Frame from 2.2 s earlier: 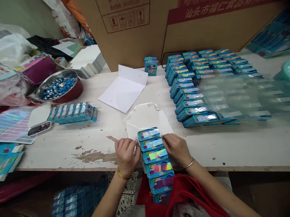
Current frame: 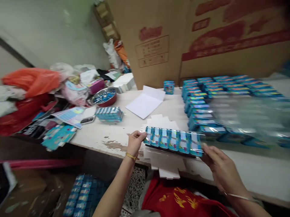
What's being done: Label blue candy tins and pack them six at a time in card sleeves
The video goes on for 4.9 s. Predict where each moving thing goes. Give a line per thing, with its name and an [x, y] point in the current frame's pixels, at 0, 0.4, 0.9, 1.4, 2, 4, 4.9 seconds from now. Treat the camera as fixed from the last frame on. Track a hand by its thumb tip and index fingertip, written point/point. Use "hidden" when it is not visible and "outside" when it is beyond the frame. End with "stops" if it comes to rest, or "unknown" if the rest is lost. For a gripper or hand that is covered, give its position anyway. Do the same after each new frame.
card tray pack of six blue tins: [173, 141] [115, 119] [99, 105] [101, 108] [103, 102] stops
clear plastic sleeve: [172, 142] [114, 120] [99, 105] [101, 108] [103, 102] stops
white and blue folding card tray: [164, 154] [164, 154] [164, 154] [164, 154] [164, 154] hidden [162, 138]
left hand: [146, 133]/[141, 138] [98, 117]/[93, 121] [87, 102]/[82, 103] [92, 104]/[88, 106] [89, 100]/[83, 101] unknown
right hand: [200, 146]/[200, 149] [131, 115]/[138, 123] [105, 99]/[110, 103] [105, 103]/[112, 107] [124, 110]/[127, 110] unknown

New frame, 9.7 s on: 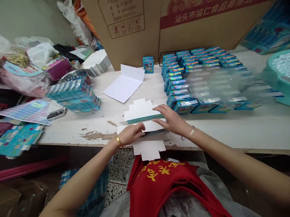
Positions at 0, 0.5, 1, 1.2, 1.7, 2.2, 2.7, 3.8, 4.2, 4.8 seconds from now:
white and blue folding card tray: [144, 126] [144, 127] [144, 128] [145, 127] [144, 129] [153, 130] [152, 129] [150, 124] [148, 122] [151, 122]
left hand: [144, 134]/[145, 133] [142, 137]/[145, 135] [145, 134]/[147, 130] [146, 133]/[147, 127] [137, 128]/[135, 119] [146, 143]/[148, 142] [146, 156]/[150, 150] [153, 139]/[152, 133] [150, 141]/[152, 143] [181, 110]/[173, 86]
right hand: [155, 122]/[151, 112] [158, 132]/[156, 130] [155, 134]/[160, 134] [155, 134]/[159, 133] [157, 135]/[159, 132] [159, 146]/[162, 147] [163, 145]/[158, 145] [159, 146]/[156, 141] [159, 143]/[155, 142] [183, 109]/[187, 96]

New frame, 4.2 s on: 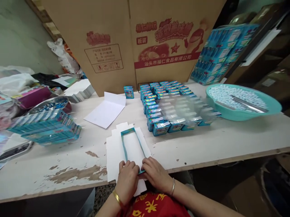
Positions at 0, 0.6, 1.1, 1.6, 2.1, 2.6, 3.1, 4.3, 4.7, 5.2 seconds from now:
white and blue folding card tray: [133, 149] [135, 150] [135, 150] [135, 150] [135, 156] [133, 151] [132, 150] [135, 154] [132, 150] [136, 145]
bunch of three blue candy tins: [159, 125] [159, 125] [161, 123] [162, 122] [134, 127] [132, 131] [131, 127] stops
bunch of three blue candy tins: [154, 112] [154, 112] [154, 112] [154, 112] [154, 112] [154, 112] [154, 112] [132, 122] [131, 153] [135, 150]
left hand: [136, 173]/[139, 175] [159, 135]/[149, 115] [163, 131]/[154, 113] [163, 133]/[159, 111] [134, 139]/[122, 110] [130, 145]/[133, 121] [157, 120]/[152, 99] [130, 138]/[118, 101] [128, 169]/[128, 139] [133, 165]/[138, 140]
right hand: [145, 173]/[142, 173] [160, 135]/[161, 123] [175, 116]/[180, 110] [176, 115]/[181, 109] [139, 158]/[152, 138] [142, 158]/[143, 142] [141, 159]/[138, 141] [139, 149]/[136, 139] [141, 155]/[140, 143] [141, 157]/[139, 143]

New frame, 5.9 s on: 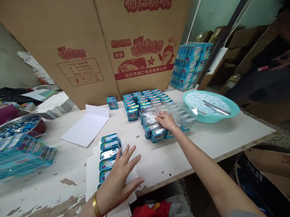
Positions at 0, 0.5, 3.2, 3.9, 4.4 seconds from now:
white and blue folding card tray: [111, 164] [111, 164] outside outside outside
bunch of three blue candy tins: [110, 146] [110, 146] [69, 200] [110, 193] [115, 185]
bunch of three blue candy tins: [107, 175] [107, 175] outside outside outside
clear plastic sleeve: [159, 117] [154, 117] [123, 152] [122, 157] [122, 155]
left hand: [140, 179]/[143, 156] [152, 117]/[146, 118] outside outside/[100, 193] [102, 205]/[105, 182]
right hand: [156, 118]/[155, 116] [157, 110]/[155, 110] [118, 170]/[112, 166] [123, 173]/[119, 176] [122, 165]/[119, 168]

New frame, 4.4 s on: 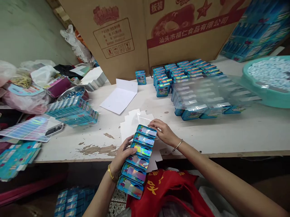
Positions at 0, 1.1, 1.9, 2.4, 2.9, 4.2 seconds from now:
white and blue folding card tray: [138, 162] [135, 155] [135, 153] [136, 153] [135, 155] [122, 166]
bunch of three blue candy tins: [144, 141] [142, 138] [141, 137] [141, 136] [141, 139] [113, 153]
bunch of three blue candy tins: [134, 175] [130, 165] [129, 163] [130, 163] [130, 167] [128, 175]
clear plastic sleeve: [152, 119] [151, 116] [148, 118] [150, 119] [146, 120] [121, 164]
left hand: [137, 149]/[136, 137] [132, 130]/[135, 121] [138, 122]/[135, 125] [135, 129]/[132, 132] [131, 130]/[129, 134] unknown
right hand: [151, 127]/[148, 129] [156, 137]/[152, 132] [155, 132]/[155, 136] [152, 142]/[151, 145] [154, 140]/[154, 146] [148, 165]/[154, 173]

